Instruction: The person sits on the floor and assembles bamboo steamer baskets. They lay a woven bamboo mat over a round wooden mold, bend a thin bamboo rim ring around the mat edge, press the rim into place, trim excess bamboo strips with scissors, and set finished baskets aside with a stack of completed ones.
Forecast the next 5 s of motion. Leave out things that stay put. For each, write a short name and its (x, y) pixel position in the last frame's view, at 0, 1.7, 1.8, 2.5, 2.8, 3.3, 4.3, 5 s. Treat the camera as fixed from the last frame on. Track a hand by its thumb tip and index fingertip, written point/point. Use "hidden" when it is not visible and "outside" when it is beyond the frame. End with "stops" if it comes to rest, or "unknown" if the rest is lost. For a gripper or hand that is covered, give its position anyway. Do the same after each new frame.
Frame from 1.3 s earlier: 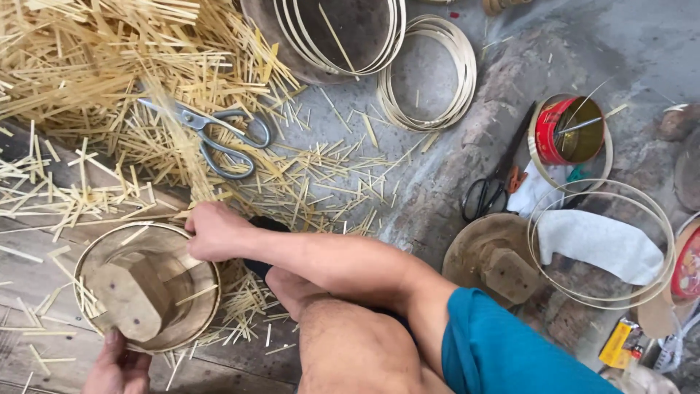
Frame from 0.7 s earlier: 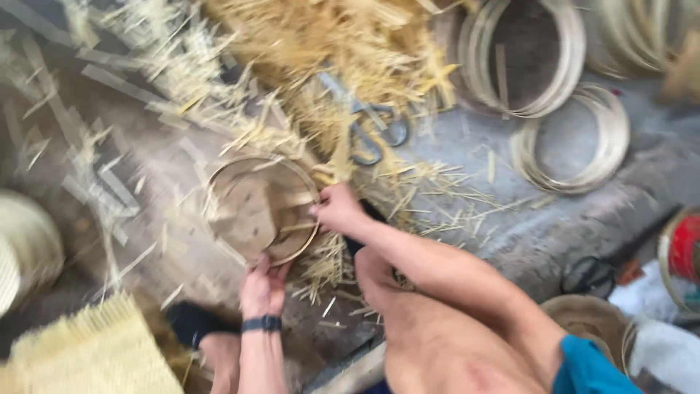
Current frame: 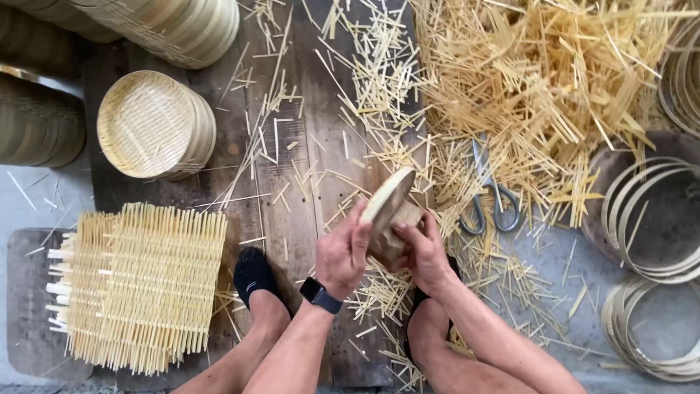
round wooden mold with handle: (395, 228) hidden (324, 184) (341, 211) (344, 214) (339, 215) (360, 227) hidden
round woven bamboo basket: (385, 206) hidden hidden hidden outside outside hidden hidden
woven bamboo mat: (148, 285) (148, 285) (148, 285) (148, 285) (148, 285) (148, 285) (120, 286) (344, 218)
right hand: (400, 224)/(407, 209) outside outside outside (680, 378)/(668, 357) (641, 91)/(623, 78) (400, 242)/(416, 234) (399, 222)/(407, 209)

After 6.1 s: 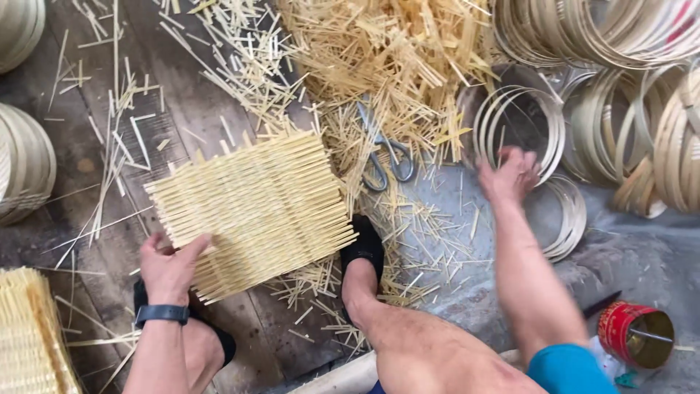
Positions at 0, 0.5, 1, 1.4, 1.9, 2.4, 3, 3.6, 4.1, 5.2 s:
woven bamboo mat: (254, 213) (265, 214) (245, 215) (247, 202) (242, 203) (233, 210) stops
bamboo rim ring: (522, 131) (517, 106) (319, 170) (336, 140) (361, 172) (280, 292) (217, 169) (248, 191) (265, 205) (268, 215)
left hand: (209, 241)/(169, 232) (211, 178)/(227, 182) (261, 197)/(245, 190) (277, 223)/(269, 199) (265, 206)/(265, 207) (174, 175)/(218, 234) (126, 195)/(148, 200) (177, 200)/(178, 191) (210, 223)/(205, 216) (209, 213)/(205, 210)
right hand: (484, 160)/(503, 154) (494, 187)/(478, 181) (338, 166)/(329, 141) (345, 115)/(350, 88) (308, 92)/(303, 96) (227, 240)/(210, 229) (303, 133)/(287, 166) (306, 173)/(310, 163) (310, 179)/(313, 171) (307, 197)/(307, 164)

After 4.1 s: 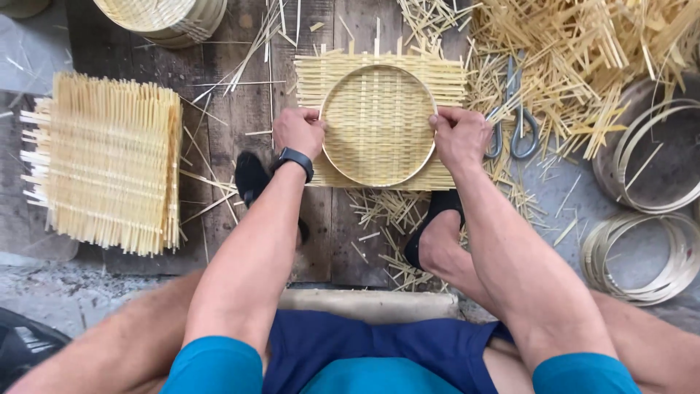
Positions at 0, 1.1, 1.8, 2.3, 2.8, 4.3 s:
woven bamboo mat: (380, 123) (380, 123) (390, 118) (383, 118) (398, 109) (404, 115)
bamboo rim ring: (378, 125) (380, 135) (392, 123) (385, 125) (396, 114) (386, 126)
gray metal scissors: (512, 113) (512, 113) (512, 113) (512, 113) (512, 113) (497, 105)
left hand: (321, 122)/(318, 113) (326, 111)/(322, 107) (390, 64)/(388, 60) (384, 67)/(381, 63) (393, 58)/(388, 62) (375, 198)/(381, 145)
right hand: (434, 116)/(440, 110) (426, 132)/(444, 97) (388, 187)/(387, 188) (387, 181)/(384, 182) (362, 181)/(364, 142) (490, 141)/(509, 129)

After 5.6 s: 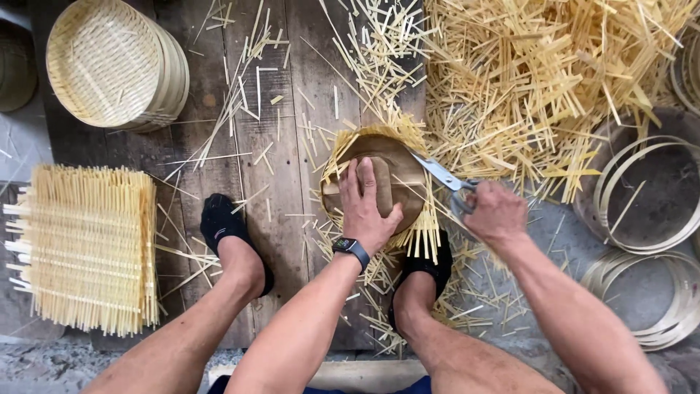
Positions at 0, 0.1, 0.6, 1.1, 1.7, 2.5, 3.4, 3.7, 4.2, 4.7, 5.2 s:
woven bamboo mat: (378, 184) (377, 183) (382, 192) (375, 193) (370, 189) (371, 177) (371, 178) (381, 183) (374, 181) (373, 187) (367, 193)
gray metal scissors: (454, 184) (457, 180) (446, 168) (450, 168) (453, 169) (447, 160) (449, 165) (445, 160) (453, 161) (462, 154) (489, 137)
left hand: (399, 205)/(361, 156) (397, 205)/(365, 155) (391, 217)/(391, 158) (376, 209)/(380, 156) (362, 207)/(393, 176) (392, 202)/(371, 149) (370, 208)/(379, 150) (367, 208)/(396, 162) (395, 212)/(392, 177) (394, 224)/(390, 202) (389, 225)/(385, 213)
right hand: (464, 196)/(483, 200) (463, 188)/(483, 185) (453, 181)/(479, 169) (475, 172)/(482, 172) (465, 177)/(478, 170) (464, 164)/(470, 161) (456, 175)/(471, 169) (448, 171)/(474, 166) (468, 178)/(480, 177) (463, 173)/(484, 177) (486, 173)/(506, 172)

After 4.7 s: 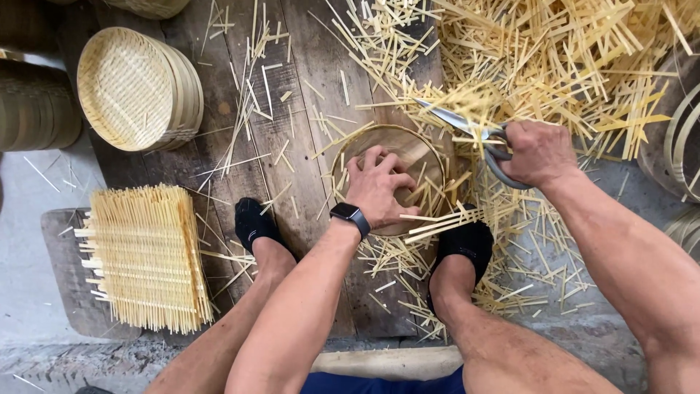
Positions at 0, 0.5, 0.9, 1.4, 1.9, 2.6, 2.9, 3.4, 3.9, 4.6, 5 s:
round wooden mold with handle: (389, 178) (385, 186) (391, 201) (404, 201) (406, 197) (409, 189) (412, 176) (403, 183) (395, 165) (427, 185) (426, 187)
woven bamboo mat: (389, 178) (385, 186) (391, 201) (406, 201) (408, 197) (409, 191) (412, 178) (402, 189) (393, 172) (416, 158) (414, 160)
bamboo rim ring: (389, 178) (385, 186) (391, 201) (406, 201) (408, 197) (409, 191) (412, 178) (402, 189) (393, 172) (416, 158) (414, 160)
gray metal scissors: (479, 131) (510, 106) (569, 123) stops
left hand: (417, 215)/(410, 193) (412, 216)/(407, 204) (390, 151)/(375, 147) (417, 160)/(408, 141) (420, 157)/(413, 136) (359, 175)/(356, 174) (363, 168)/(358, 173) (378, 215)/(381, 210) (394, 212)/(393, 209) (389, 185)/(377, 156) (384, 190)/(381, 161)
right hand: (491, 148)/(516, 149) (518, 143)/(542, 139) (474, 232)/(473, 209) (451, 173)/(452, 169) (449, 168)/(451, 166) (466, 171)/(474, 167) (470, 162)/(475, 161) (450, 174)/(452, 187) (443, 190)/(438, 196) (420, 187)/(434, 161) (426, 188)/(441, 159)

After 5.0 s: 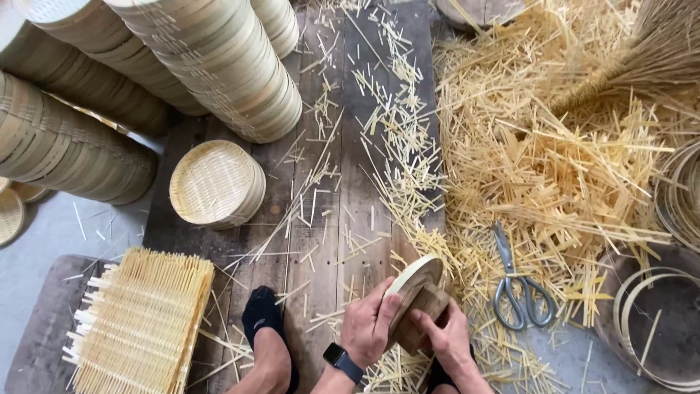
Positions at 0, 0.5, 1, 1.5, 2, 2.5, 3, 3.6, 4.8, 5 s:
round wooden mold with handle: (419, 310) (429, 325) (466, 336) (445, 326) (404, 292) (390, 287) (379, 284) (386, 283) hidden hidden
woven bamboo mat: (409, 290) (390, 295) (369, 325) (365, 51) (358, 13) (358, 13) hidden hidden hidden hidden
bamboo rim ring: (409, 290) (390, 295) (369, 325) (365, 51) (358, 13) (358, 13) hidden hidden hidden hidden
woven bamboo mat: (142, 322) (142, 322) (142, 322) (142, 322) (142, 322) (143, 312) (148, 314) (140, 310) (383, 281) (406, 283)
left hand: (395, 294)/(392, 277) (360, 277)/(372, 278) (335, 336)/(337, 330) (404, 277)/(408, 296) (248, 300)/(207, 273) (167, 307)/(163, 295) (209, 330)/(185, 318) (210, 325)/(179, 312) (338, 291)/(333, 282) (347, 294)/(343, 287)
right hand: (416, 314)/(428, 297) (435, 322)/(437, 304) (500, 346)/(481, 320) (485, 332)/(461, 310) (438, 307)/(433, 299) (439, 310)/(428, 314) (425, 311)/(417, 314) (428, 312)/(419, 313) (434, 302)/(438, 290) (453, 309)/(462, 303)

